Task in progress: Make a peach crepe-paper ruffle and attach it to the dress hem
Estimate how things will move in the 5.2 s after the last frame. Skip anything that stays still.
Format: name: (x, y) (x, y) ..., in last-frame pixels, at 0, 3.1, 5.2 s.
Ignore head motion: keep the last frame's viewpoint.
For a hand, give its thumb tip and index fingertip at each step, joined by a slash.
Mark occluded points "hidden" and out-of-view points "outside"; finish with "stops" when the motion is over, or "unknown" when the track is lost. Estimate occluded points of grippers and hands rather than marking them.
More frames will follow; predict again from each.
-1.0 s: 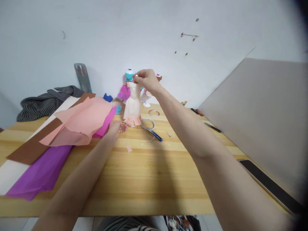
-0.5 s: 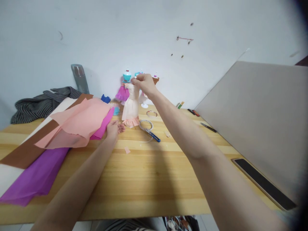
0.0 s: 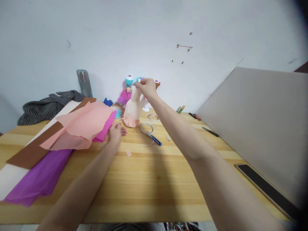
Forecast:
left hand: (120, 125)/(121, 124) (131, 121)/(129, 120) (123, 118)/(124, 118)

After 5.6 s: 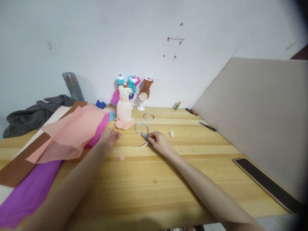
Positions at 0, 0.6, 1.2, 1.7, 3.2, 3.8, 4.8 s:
white tape roll: (142, 129) (142, 129) (142, 129) (142, 129) (148, 133) (154, 128) (148, 132)
blue thread snips: (146, 137) (150, 136) (151, 136) (149, 135) (158, 131) hidden (161, 137)
long white tape strip: (142, 146) (142, 146) (142, 146) (142, 146) (146, 147) (147, 147) (118, 163)
right hand: (150, 138)/(150, 140) (152, 140)/(151, 140) (153, 138)/(153, 141) (152, 139)/(153, 142) (159, 140)/(151, 136) (160, 135)/(155, 134) (126, 159)/(122, 161)

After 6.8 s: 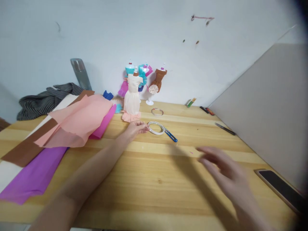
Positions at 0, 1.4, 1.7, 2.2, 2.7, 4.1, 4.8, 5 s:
white tape roll: (155, 128) (141, 147) (141, 148) (143, 154) (142, 156) (144, 160) stops
left hand: (149, 125)/(147, 127) (135, 151)/(135, 156) (136, 161)/(139, 166) (137, 163)/(139, 170) (138, 161)/(136, 169) (140, 167)/(138, 174) (139, 163)/(136, 170) (139, 164)/(136, 171)
right hand: (204, 164)/(199, 154) (152, 162)/(146, 161) (150, 163)/(149, 162) (155, 169)/(153, 168) (155, 171)/(153, 169) (160, 172)/(154, 173) (154, 169)/(153, 170) (159, 168)/(154, 171)

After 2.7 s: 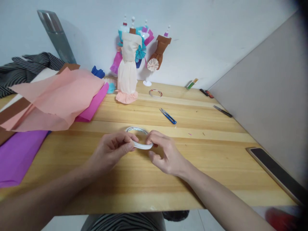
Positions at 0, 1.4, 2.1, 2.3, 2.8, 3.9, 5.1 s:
white tape roll: (139, 138) (142, 142) (141, 141) (143, 142) (137, 133) (122, 107) (135, 155)
blue thread snips: (168, 116) (168, 116) (168, 116) (168, 116) (168, 116) (167, 117) (162, 131)
curled white tape piece: hidden hidden hidden hidden hidden (140, 122) (146, 144)
left hand: (134, 143)/(132, 153) (137, 150)/(134, 157) (135, 146)/(132, 153) (136, 147)/(132, 155) (133, 144)/(132, 152) (102, 116)/(99, 118) (120, 151)/(115, 157)
right hand: (153, 154)/(151, 152) (159, 154)/(152, 156) (152, 152)/(151, 153) (158, 150)/(152, 154) (151, 142)/(155, 147) (168, 120)/(168, 117) (160, 135)/(159, 127)

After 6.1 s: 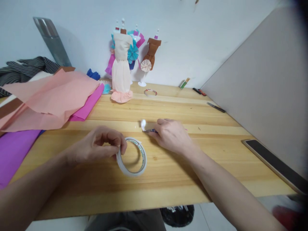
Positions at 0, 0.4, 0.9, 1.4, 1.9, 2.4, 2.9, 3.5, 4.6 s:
white tape roll: (131, 157) (131, 146) (132, 142) (132, 140) (142, 133) (138, 140) (138, 141) (135, 149) (137, 145)
blue thread snips: (151, 131) (164, 124) (171, 127) (178, 129) stops
curled white tape piece: (143, 124) (147, 131) (162, 123) (171, 123) stops
left hand: (116, 151)/(115, 158) (119, 142)/(116, 146) (120, 136)/(118, 141) (120, 134)/(117, 139) (120, 130)/(120, 131) (125, 130)/(127, 129) (123, 131)/(126, 129) (122, 130)/(126, 119) (122, 140)/(130, 121)
right hand: (150, 131)/(157, 132) (168, 123)/(164, 118) (167, 120)/(164, 124) (139, 161)/(132, 153) (142, 149)/(153, 152) (142, 161)/(147, 164) (140, 161)/(141, 161) (140, 162)/(132, 167) (140, 160)/(129, 156)

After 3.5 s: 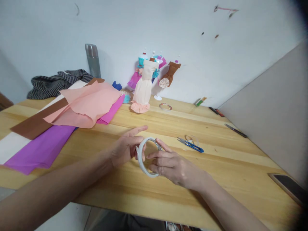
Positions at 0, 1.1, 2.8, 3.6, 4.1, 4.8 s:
white tape roll: (150, 157) (153, 154) (158, 141) stops
left hand: (145, 137)/(145, 128) (146, 146)/(153, 131) (83, 84)/(73, 88) (146, 84)/(136, 76) unknown
right hand: (160, 169)/(150, 173) (157, 168)/(148, 162) (187, 125)/(180, 121) (175, 131)/(169, 129) (175, 131)/(170, 129) (173, 119)/(168, 118)

